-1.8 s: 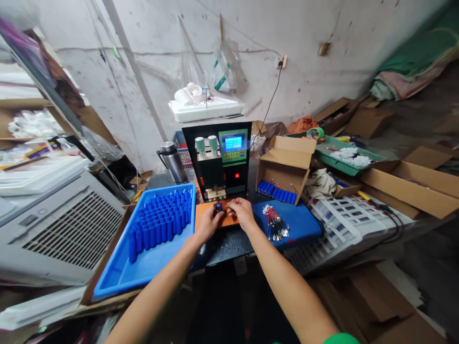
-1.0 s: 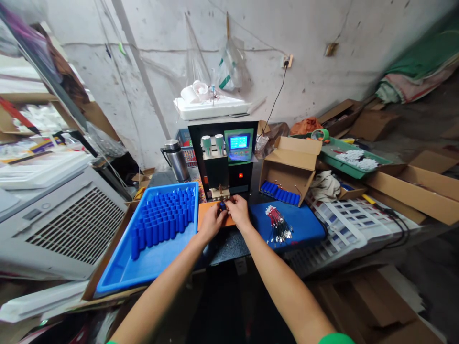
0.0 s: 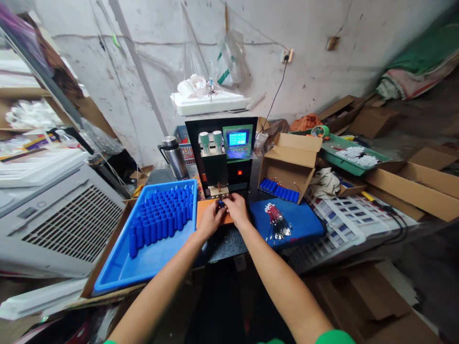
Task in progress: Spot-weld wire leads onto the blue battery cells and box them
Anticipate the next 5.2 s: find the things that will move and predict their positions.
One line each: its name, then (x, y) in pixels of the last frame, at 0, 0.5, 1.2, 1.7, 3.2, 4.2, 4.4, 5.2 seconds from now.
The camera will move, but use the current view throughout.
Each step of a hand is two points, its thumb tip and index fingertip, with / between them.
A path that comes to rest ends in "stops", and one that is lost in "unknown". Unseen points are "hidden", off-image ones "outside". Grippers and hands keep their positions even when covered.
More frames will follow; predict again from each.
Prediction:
blue battery cell: (221, 204) (221, 205) (250, 191) (276, 184) hidden hidden hidden hidden
red and black wire lead: hidden hidden hidden hidden (267, 203) (257, 192) (237, 205) (211, 247)
left hand: (224, 207)/(225, 203) (225, 208)/(226, 205) (229, 207)/(228, 199) (228, 206)/(229, 203) (227, 207)/(229, 205) (242, 215)/(242, 210) (243, 218)/(243, 216) (214, 249)/(216, 256)
right hand: (224, 197)/(225, 200) (228, 199)/(226, 203) (247, 190)/(247, 186) (272, 184)/(272, 184) (271, 200)/(267, 202) (263, 185)/(263, 185) (240, 196)/(240, 196) (211, 246)/(213, 247)

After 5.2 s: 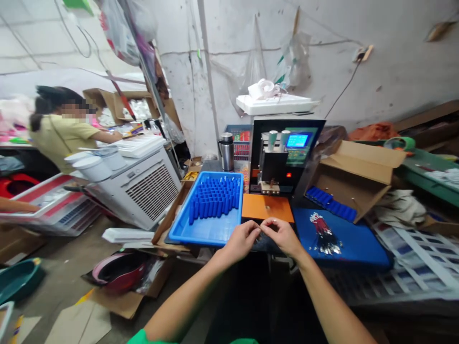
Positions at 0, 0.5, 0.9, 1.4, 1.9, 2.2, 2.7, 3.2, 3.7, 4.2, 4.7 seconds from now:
blue battery cell: (192, 213) (186, 215) (193, 209) (272, 195) stops
red and black wire lead: (260, 226) (264, 235) (280, 235) (296, 208) (274, 191) (272, 191) (272, 192) (272, 192) (275, 193) (280, 201) (271, 203)
left hand: (263, 229)/(263, 236) (193, 217)/(189, 214) (197, 209)/(193, 204) (277, 201)/(274, 199) (272, 198)/(272, 193) (271, 198)/(272, 192) (271, 198)/(272, 193) (271, 198)/(272, 192) (271, 198)/(272, 195) (265, 200)/(264, 200) (269, 203)/(268, 207)
right hand: (261, 225)/(261, 228) (263, 230)/(265, 236) (280, 229)/(281, 234) (298, 204)/(297, 207) (276, 190)/(276, 192) (272, 189)/(270, 192) (271, 189)/(269, 191) (271, 189)/(270, 192) (275, 195)/(275, 198) (280, 195)/(280, 201) (275, 201)/(274, 203)

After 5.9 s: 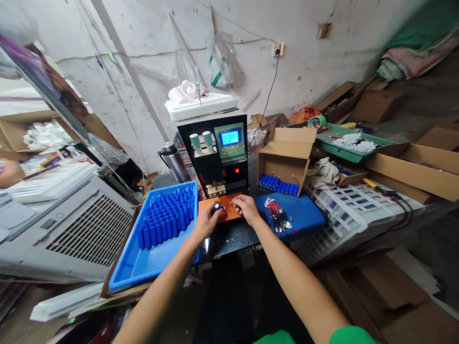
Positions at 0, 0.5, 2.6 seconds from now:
red and black wire lead: (235, 203) (238, 212) hidden
left hand: (223, 208)/(224, 204) (227, 213)/(226, 214) (223, 205)/(224, 201)
right hand: (233, 200)/(234, 203) (232, 210)/(234, 211) unknown

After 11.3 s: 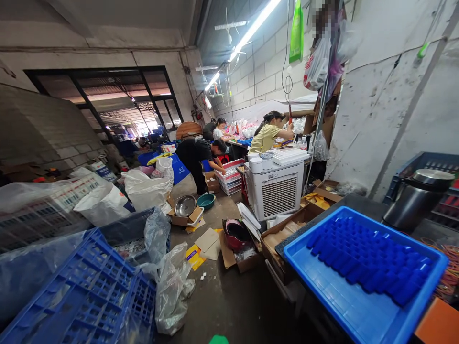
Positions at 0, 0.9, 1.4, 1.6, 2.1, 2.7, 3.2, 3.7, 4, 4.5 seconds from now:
blue battery cell: hidden hidden (345, 226) (345, 226) (345, 226) (345, 226) (345, 226) (345, 226) (345, 226) (351, 245)

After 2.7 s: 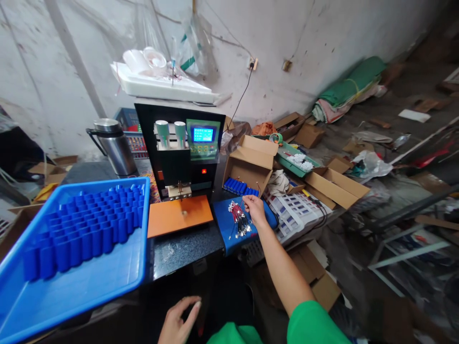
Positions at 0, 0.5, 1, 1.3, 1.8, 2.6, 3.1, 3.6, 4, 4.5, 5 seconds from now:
blue battery cell: (32, 264) (32, 264) (32, 264) (32, 264) (68, 272) (110, 282) (181, 215) (182, 209) stops
red and black wire lead: (245, 204) (221, 212) (188, 222) (177, 244) (188, 229) (190, 224) (198, 216) (187, 204) stops
left hand: (200, 303)/(203, 301) (208, 240)/(207, 237) (186, 234)/(185, 242) (176, 247)/(176, 256) (97, 267)/(104, 240) (112, 285)/(112, 280) (181, 215)/(179, 213) (186, 215)/(184, 208) stops
right hand: (242, 196)/(244, 199) (224, 200)/(225, 204) (191, 223)/(192, 218) (177, 244)/(179, 248) (189, 226)/(192, 229) (192, 222)/(194, 225) (200, 212)/(201, 215) (192, 203)/(192, 207) (184, 203)/(184, 207) (184, 204)/(184, 207) (188, 207)/(188, 209)

